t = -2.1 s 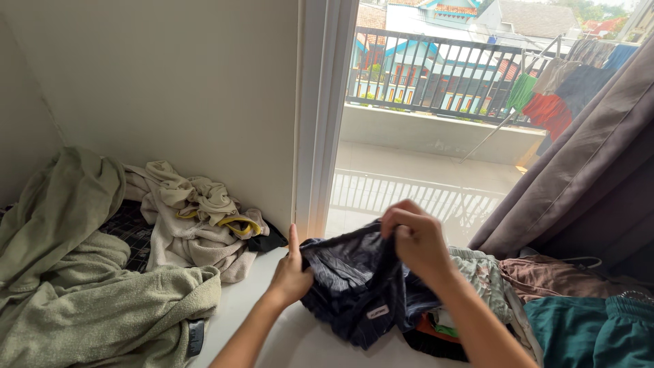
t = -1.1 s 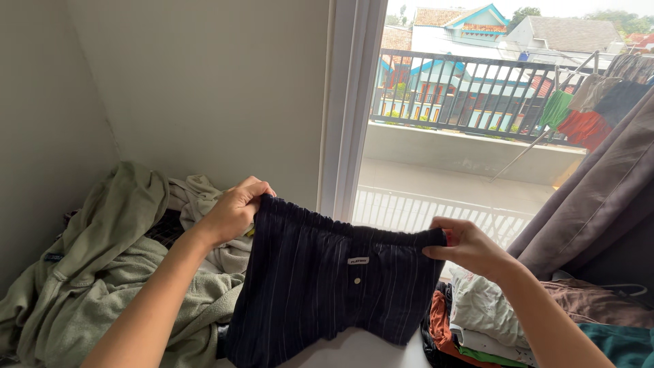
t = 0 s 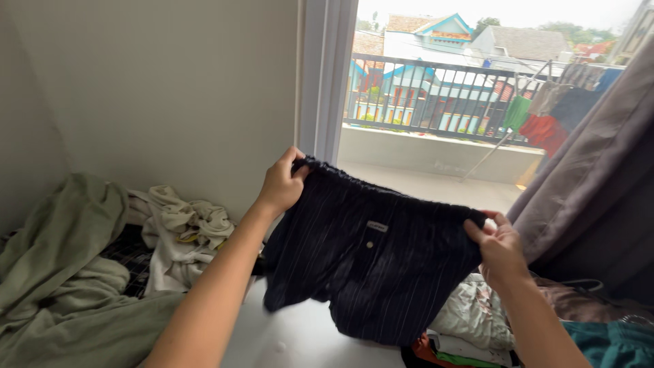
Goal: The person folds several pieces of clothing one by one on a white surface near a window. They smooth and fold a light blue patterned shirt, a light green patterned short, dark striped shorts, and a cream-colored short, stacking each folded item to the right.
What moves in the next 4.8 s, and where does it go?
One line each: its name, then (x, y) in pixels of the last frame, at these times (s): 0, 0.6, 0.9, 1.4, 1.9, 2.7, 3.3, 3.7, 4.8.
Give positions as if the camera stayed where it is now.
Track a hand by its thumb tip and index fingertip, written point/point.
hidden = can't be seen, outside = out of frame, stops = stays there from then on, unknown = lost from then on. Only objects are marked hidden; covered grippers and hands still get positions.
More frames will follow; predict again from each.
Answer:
dark navy striped shorts: (370, 256) (319, 307) (305, 324) (307, 329) (300, 354) (299, 341) (299, 337) (298, 344) (310, 349)
left hand: (307, 166)/(306, 164) (246, 252)/(243, 238) outside/(271, 342) (238, 367)/outside outside (358, 355)/(358, 321) (356, 330)/(362, 328) (365, 332)/(366, 323) (235, 355)/(208, 342)
right hand: (467, 221)/(472, 210) outside/(277, 335) (346, 350)/(340, 334) (399, 340)/(401, 335) outside outside outside outside outside

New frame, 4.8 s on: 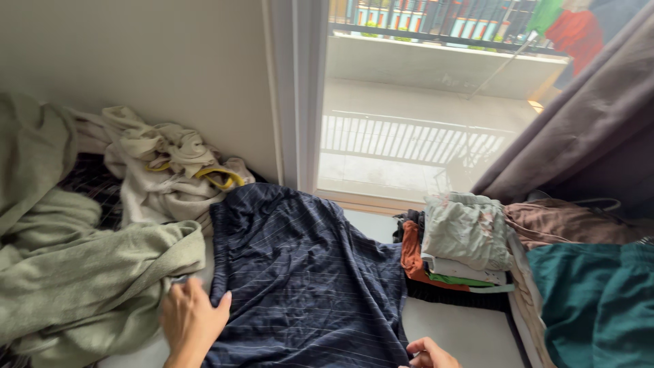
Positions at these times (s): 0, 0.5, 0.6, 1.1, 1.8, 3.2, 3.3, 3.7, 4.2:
dark navy striped shorts: (305, 286) (299, 284) (292, 290) (296, 308) (299, 301) (294, 300) (295, 302) (292, 305) (300, 297)
left hand: (227, 296)/(197, 286) (215, 306)/(201, 307) (200, 317)/(187, 320) (198, 324)/(196, 312) (256, 313)/(254, 278) (294, 322)/(287, 284) (270, 315)/(259, 278) (277, 305)/(268, 271) (245, 292)/(235, 260)
right hand: (406, 365)/(411, 347) (415, 320)/(416, 312) (422, 330)/(421, 330) (405, 305)/(402, 294) (394, 245)/(389, 245) (304, 323)/(320, 287) (330, 321)/(346, 285) (315, 307)/(323, 273) (359, 268)/(375, 241)

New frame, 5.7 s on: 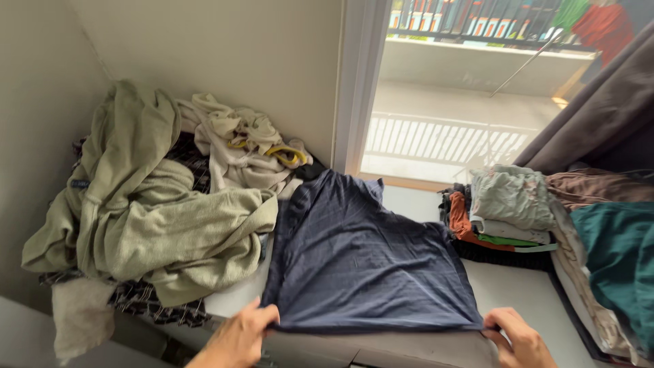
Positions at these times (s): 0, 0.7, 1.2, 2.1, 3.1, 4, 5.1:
dark navy striped shorts: (358, 266) (367, 266) (350, 242) (352, 246) (358, 241) (382, 229) (354, 229)
left hand: (261, 332)/(270, 321) (282, 296)/(278, 291) (309, 261)/(303, 233) (310, 253)/(285, 230) (327, 249)/(313, 226) (392, 198)/(387, 197) (296, 237)/(289, 216)
right hand: (493, 337)/(491, 325) (482, 257)/(476, 249) (396, 213)/(386, 205) (399, 229)/(400, 228) (424, 225)/(425, 218) (432, 237)/(432, 229) (391, 198)/(393, 195)

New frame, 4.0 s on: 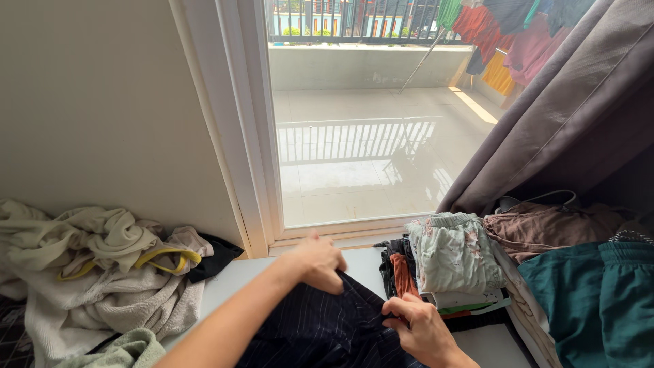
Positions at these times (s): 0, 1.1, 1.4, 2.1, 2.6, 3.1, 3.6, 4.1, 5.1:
dark navy striped shorts: (322, 332) (287, 331) (281, 328) (287, 321) (279, 340) (276, 338) (289, 336) (290, 336) outside
left hand: (327, 287)/(321, 280) outside/(190, 338) outside/(181, 357) (267, 338)/(247, 299) (258, 346)/(223, 313) (222, 352)/(205, 322) outside/(193, 343) outside/(195, 345) outside
right hand: (387, 324)/(385, 312) (328, 269)/(330, 262) (307, 248)/(319, 246) (268, 340)/(255, 307) (289, 287)/(295, 253) (303, 280)/(303, 248) (252, 319)/(239, 309) (340, 246)/(341, 245) (394, 357)/(378, 346)

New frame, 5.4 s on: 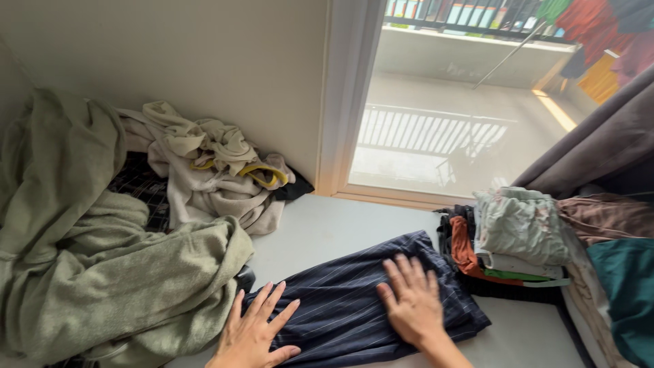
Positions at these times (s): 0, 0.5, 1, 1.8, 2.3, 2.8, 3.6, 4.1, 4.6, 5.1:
dark navy striped shorts: (358, 307) (351, 309) (351, 301) (365, 293) (394, 277) (387, 281) (366, 278) (372, 276) (374, 273) (368, 266)
left hand: (299, 351)/(298, 298) (281, 335)/(263, 297) (270, 348)/(259, 320) (280, 315)/(277, 292) (341, 263)/(344, 235) (336, 276)/(330, 266) (319, 287)/(316, 292) (325, 297)/(322, 298) (325, 313)/(320, 292) (356, 276)/(356, 251)
right hand: (380, 286)/(388, 258) (414, 245)/(433, 233) (398, 217)/(407, 210) (324, 353)/(325, 277) (413, 249)/(392, 252) (405, 276)/(409, 271) (392, 276)/(406, 287) (339, 243)/(346, 227) (342, 230)/(349, 229) (376, 270)/(384, 244)

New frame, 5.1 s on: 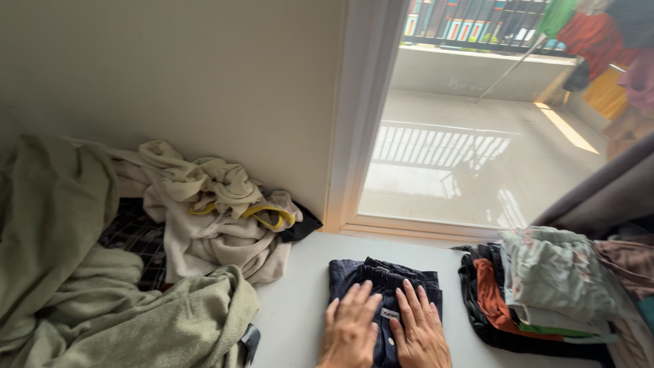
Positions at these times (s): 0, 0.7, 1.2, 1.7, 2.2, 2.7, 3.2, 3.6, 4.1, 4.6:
dark navy striped shorts: (384, 312) (378, 323) (526, 360) outside outside hidden hidden hidden hidden hidden
cream-colored shorts: (204, 179) (204, 179) (204, 179) (204, 179) (204, 179) (204, 179) (204, 179) (204, 179) (210, 175) (227, 191)
left hand: (371, 324)/(370, 294) (362, 311)/(337, 304) (491, 328)/(484, 319) outside outside outside/(636, 331) (306, 363)/(297, 349) (177, 364)/(115, 329) (186, 345)/(120, 319) (186, 341)/(125, 316)
right hand: (393, 316)/(402, 285) (403, 345)/(428, 321) outside/(536, 312) outside outside outside (411, 345)/(387, 320) (299, 318)/(275, 293) (245, 205)/(228, 175) (248, 206)/(248, 192)

